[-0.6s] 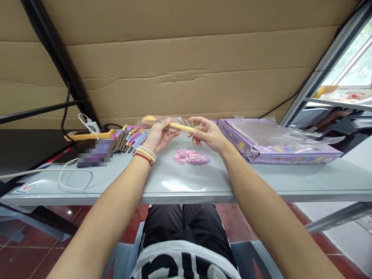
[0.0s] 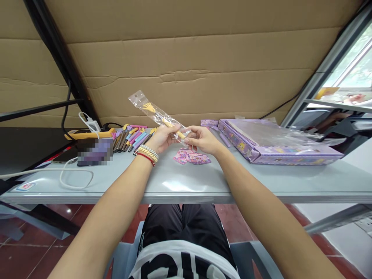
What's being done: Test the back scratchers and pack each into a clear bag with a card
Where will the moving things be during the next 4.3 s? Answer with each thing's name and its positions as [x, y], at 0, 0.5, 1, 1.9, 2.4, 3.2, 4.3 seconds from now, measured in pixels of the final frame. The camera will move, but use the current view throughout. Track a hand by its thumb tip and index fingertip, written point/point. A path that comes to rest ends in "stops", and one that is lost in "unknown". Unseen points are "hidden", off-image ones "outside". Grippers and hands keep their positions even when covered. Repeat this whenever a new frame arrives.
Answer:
yellow back scratcher: [163, 119] [166, 121] [167, 117] [161, 115] [161, 115] [173, 115] [180, 120]
clear plastic bag: [158, 116] [164, 118] [166, 114] [159, 111] [159, 113] [169, 108] [179, 115]
left hand: [182, 126]/[180, 128] [185, 128]/[177, 127] [186, 130]/[182, 128] [179, 130]/[175, 127] [178, 129]/[174, 128] [187, 131]/[184, 127] [191, 142]/[188, 136]
right hand: [182, 141]/[181, 134] [183, 142]/[183, 129] [185, 142]/[182, 125] [189, 148]/[178, 134] [187, 143]/[182, 139] [185, 135]/[189, 136] [186, 140]/[189, 140]

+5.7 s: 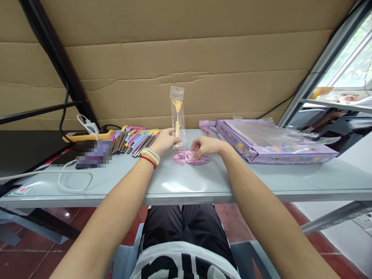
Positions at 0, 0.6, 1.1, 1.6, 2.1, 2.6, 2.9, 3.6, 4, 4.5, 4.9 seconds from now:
yellow back scratcher: [177, 120] [180, 121] [187, 124] [191, 129] [193, 132] [192, 131] [189, 131] [179, 125] stops
clear plastic bag: [178, 116] [180, 118] [191, 118] [197, 123] [199, 127] [200, 127] [197, 127] [189, 126] stops
small purple card: hidden [198, 155] [201, 128] [217, 118] [219, 117] [225, 116] [227, 118] [220, 123] [221, 124] stops
left hand: [183, 141]/[182, 136] [183, 142]/[183, 137] [181, 147]/[184, 139] [173, 143]/[181, 136] [172, 144]/[182, 137] [171, 143]/[181, 138] [175, 142]/[176, 135] [163, 125]/[156, 120] stops
right hand: [195, 161]/[194, 152] [203, 161]/[203, 154] [201, 132]/[203, 131] [217, 119]/[218, 122] [221, 122]/[222, 124] [226, 120]/[229, 121] [225, 121]/[230, 121] [216, 127]/[218, 124] [219, 128]/[219, 125] [219, 130]/[223, 130] [217, 131]/[224, 130]

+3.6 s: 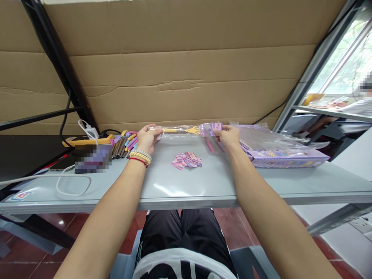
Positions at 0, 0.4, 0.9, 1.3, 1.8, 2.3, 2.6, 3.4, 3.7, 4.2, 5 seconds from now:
small purple card: [217, 128] [218, 129] [216, 130] [216, 131] [215, 131] [216, 130] [215, 129] [211, 129] [208, 130] [207, 133] [208, 130]
right hand: [213, 132]/[215, 129] [216, 133]/[216, 130] [216, 135]/[220, 135] [214, 136]/[221, 135] [210, 136]/[219, 134] [213, 133]/[214, 131] [210, 133]/[216, 130] [209, 134]/[212, 132] stops

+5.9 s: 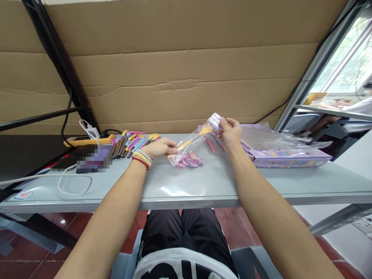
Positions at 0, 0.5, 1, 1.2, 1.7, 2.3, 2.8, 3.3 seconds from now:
yellow back scratcher: [193, 139] [178, 126] [169, 127] [165, 127] [173, 125] [172, 126] [176, 129] [182, 131]
clear plastic bag: [195, 139] [178, 121] [169, 124] [166, 127] [171, 121] [170, 121] [174, 125] [179, 128]
small purple card: [214, 121] [175, 93] [155, 103] [150, 109] [161, 97] [158, 99] [165, 106] [167, 117]
left hand: [182, 154]/[179, 154] [187, 145]/[182, 144] [181, 139]/[179, 139] [177, 135]/[176, 136] [186, 139]/[181, 136] [187, 144]/[181, 138] [187, 143]/[184, 144] [189, 139]/[189, 141]
right hand: [219, 118]/[225, 120] [187, 149]/[187, 145] [192, 145]/[187, 141] [192, 149]/[183, 139] [183, 144]/[187, 145] [185, 144]/[188, 138] [183, 149]/[190, 152] [192, 144]/[200, 147]

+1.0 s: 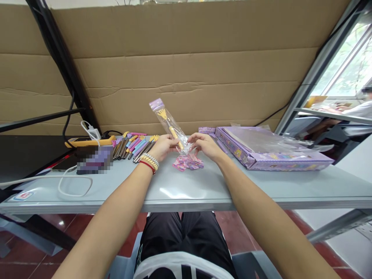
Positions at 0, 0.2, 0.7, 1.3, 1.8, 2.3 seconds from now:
yellow back scratcher: [170, 129] [166, 128] [174, 127] [173, 128] [177, 131] [183, 133]
clear plastic bag: [170, 126] [167, 129] [172, 123] [172, 123] [176, 127] [180, 130]
small purple card: [156, 105] [152, 111] [163, 100] [160, 101] [166, 108] [168, 119]
left hand: [182, 140]/[180, 140] [178, 137]/[177, 138] [187, 141]/[182, 138] [188, 146]/[182, 140] [188, 145]/[185, 146] [190, 141]/[190, 143]
right hand: [193, 147]/[188, 143] [193, 151]/[184, 141] [184, 146]/[188, 147] [186, 146]/[188, 140] [183, 151]/[191, 154] [193, 146]/[201, 149]

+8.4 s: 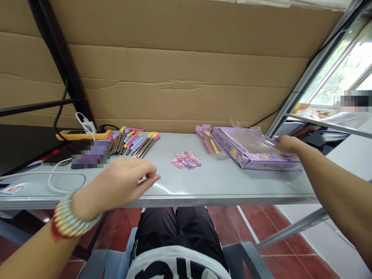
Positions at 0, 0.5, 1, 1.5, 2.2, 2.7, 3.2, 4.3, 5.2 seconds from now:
clear plastic bag: hidden [260, 105] [178, 124] [175, 141] [182, 140] stops
left hand: [138, 208]/[136, 206] [171, 144]/[167, 148] [172, 139]/[168, 147] [176, 152]/[174, 154] [168, 147]/[167, 147] unknown

